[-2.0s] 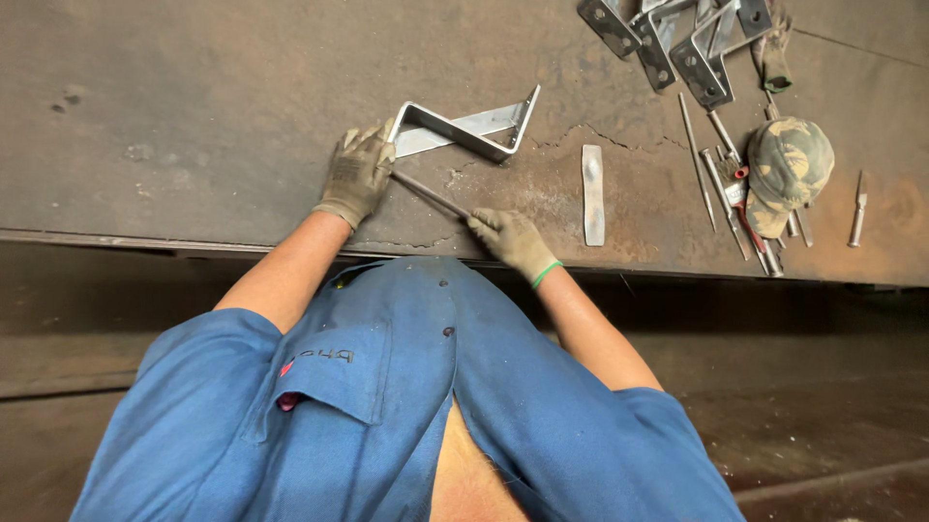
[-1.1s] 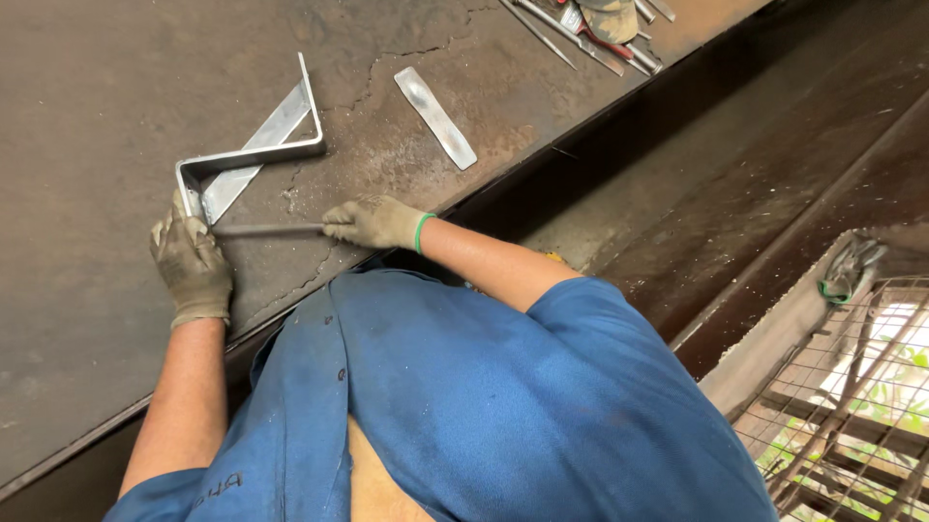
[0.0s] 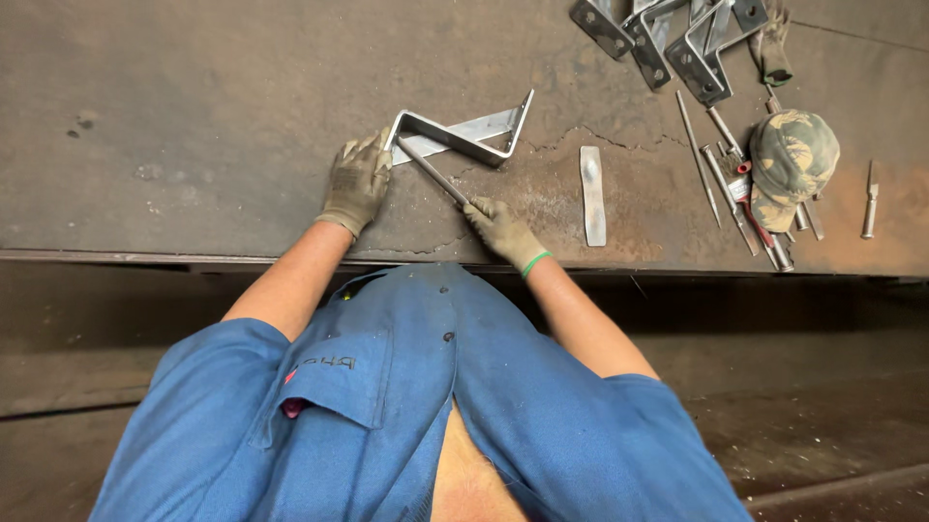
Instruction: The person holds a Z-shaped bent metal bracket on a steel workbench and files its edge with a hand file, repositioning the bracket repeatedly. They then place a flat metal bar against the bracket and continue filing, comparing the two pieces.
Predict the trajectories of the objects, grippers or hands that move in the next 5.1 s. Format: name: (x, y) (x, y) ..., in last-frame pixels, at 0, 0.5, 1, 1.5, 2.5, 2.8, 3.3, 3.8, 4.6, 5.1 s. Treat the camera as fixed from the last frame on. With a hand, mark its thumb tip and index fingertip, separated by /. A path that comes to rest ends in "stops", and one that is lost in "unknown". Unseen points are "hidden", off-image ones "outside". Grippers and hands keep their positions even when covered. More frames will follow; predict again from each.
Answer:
flat steel hand file: (440, 177) (447, 178) (439, 175) (437, 197) (436, 183) (440, 181) (442, 199) (445, 174) (438, 178) (434, 202)
right hand: (467, 211)/(469, 210) (471, 211)/(471, 208) (471, 210)/(471, 210) (467, 216)/(469, 214) (464, 213)/(467, 212) (470, 214)/(475, 216) (472, 216)/(475, 212) (476, 209)/(479, 208) (467, 209)/(465, 212) (460, 229)/(460, 229)

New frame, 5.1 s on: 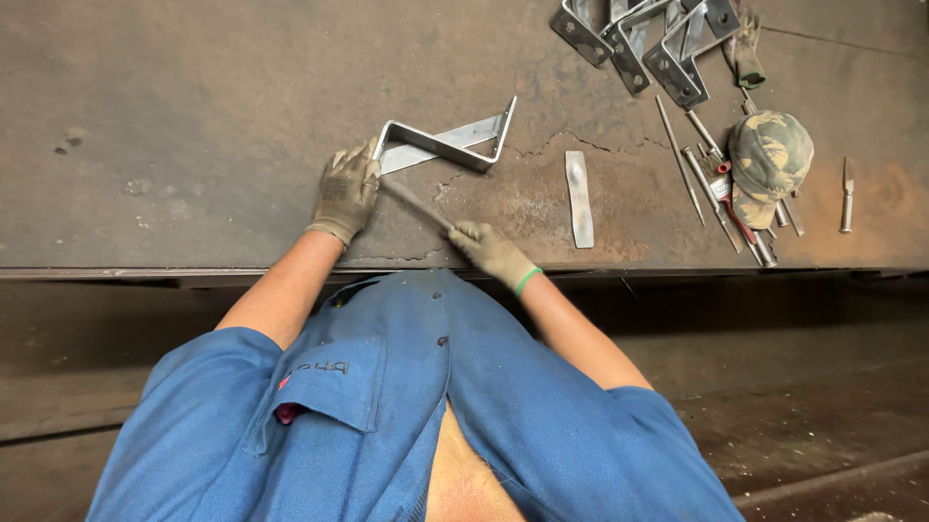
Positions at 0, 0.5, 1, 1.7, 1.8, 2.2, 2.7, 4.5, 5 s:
flat steel hand file: (424, 210) (568, 175) (563, 176) (564, 174) (563, 172) (564, 173) (565, 181) stops
Z-shaped braced metal bracket: (441, 146) (439, 148) (437, 147) (418, 147) (419, 147) (429, 147) (431, 150) (429, 150) (414, 151)
left hand: (375, 167)/(372, 141) (379, 172)/(370, 141) (379, 172)/(369, 139) (365, 174)/(358, 145) (365, 174)/(358, 145) (372, 173)/(367, 146) (373, 177)/(364, 147) (376, 176)/(362, 145) (366, 177)/(354, 152)
right hand: (450, 236)/(451, 236) (566, 221)/(574, 204) (553, 227)/(563, 206) (546, 230)/(558, 208) (545, 231)/(558, 209) (546, 231)/(560, 212) (642, 205)/(656, 191) (616, 208)/(638, 179) unknown

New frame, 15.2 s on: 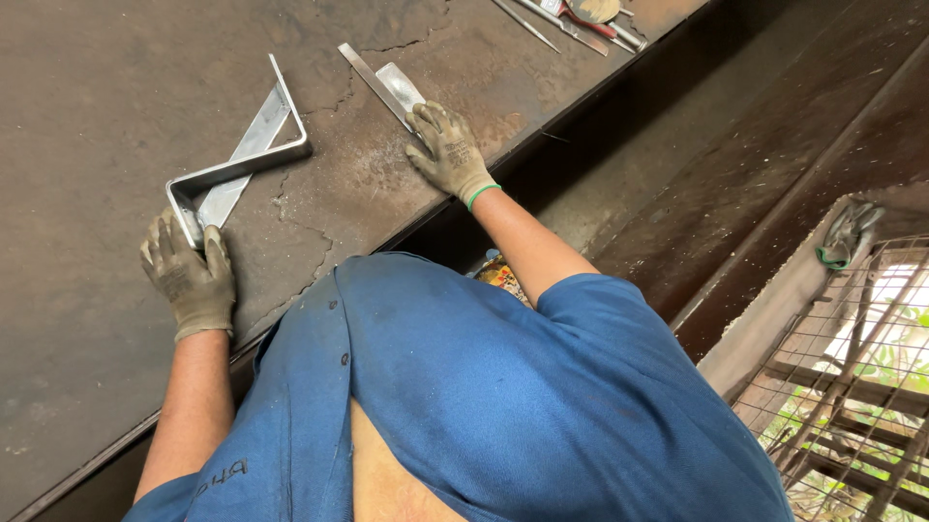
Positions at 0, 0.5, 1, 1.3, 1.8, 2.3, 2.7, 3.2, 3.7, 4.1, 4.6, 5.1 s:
Z-shaped braced metal bracket: (238, 167) (238, 164) (245, 160) (248, 158) (253, 155) (253, 154) (252, 154) (249, 144) (249, 150) stops
left hand: (215, 229)/(174, 212) (215, 226)/(172, 206) (221, 223)/(178, 200) (223, 223)/(176, 202) (229, 220)/(184, 200) (229, 218)/(183, 198) (230, 218)/(184, 196) (233, 205)/(185, 186) (229, 212)/(181, 192) stops
right hand: (406, 153)/(407, 111) (408, 150)/(409, 109) (412, 147)/(410, 107) (412, 144)/(411, 107) (414, 141)/(414, 104) (416, 140)/(416, 104) (418, 138)/(417, 103) (421, 128)/(419, 95) (421, 134)/(422, 98) (417, 141)/(417, 105) stops

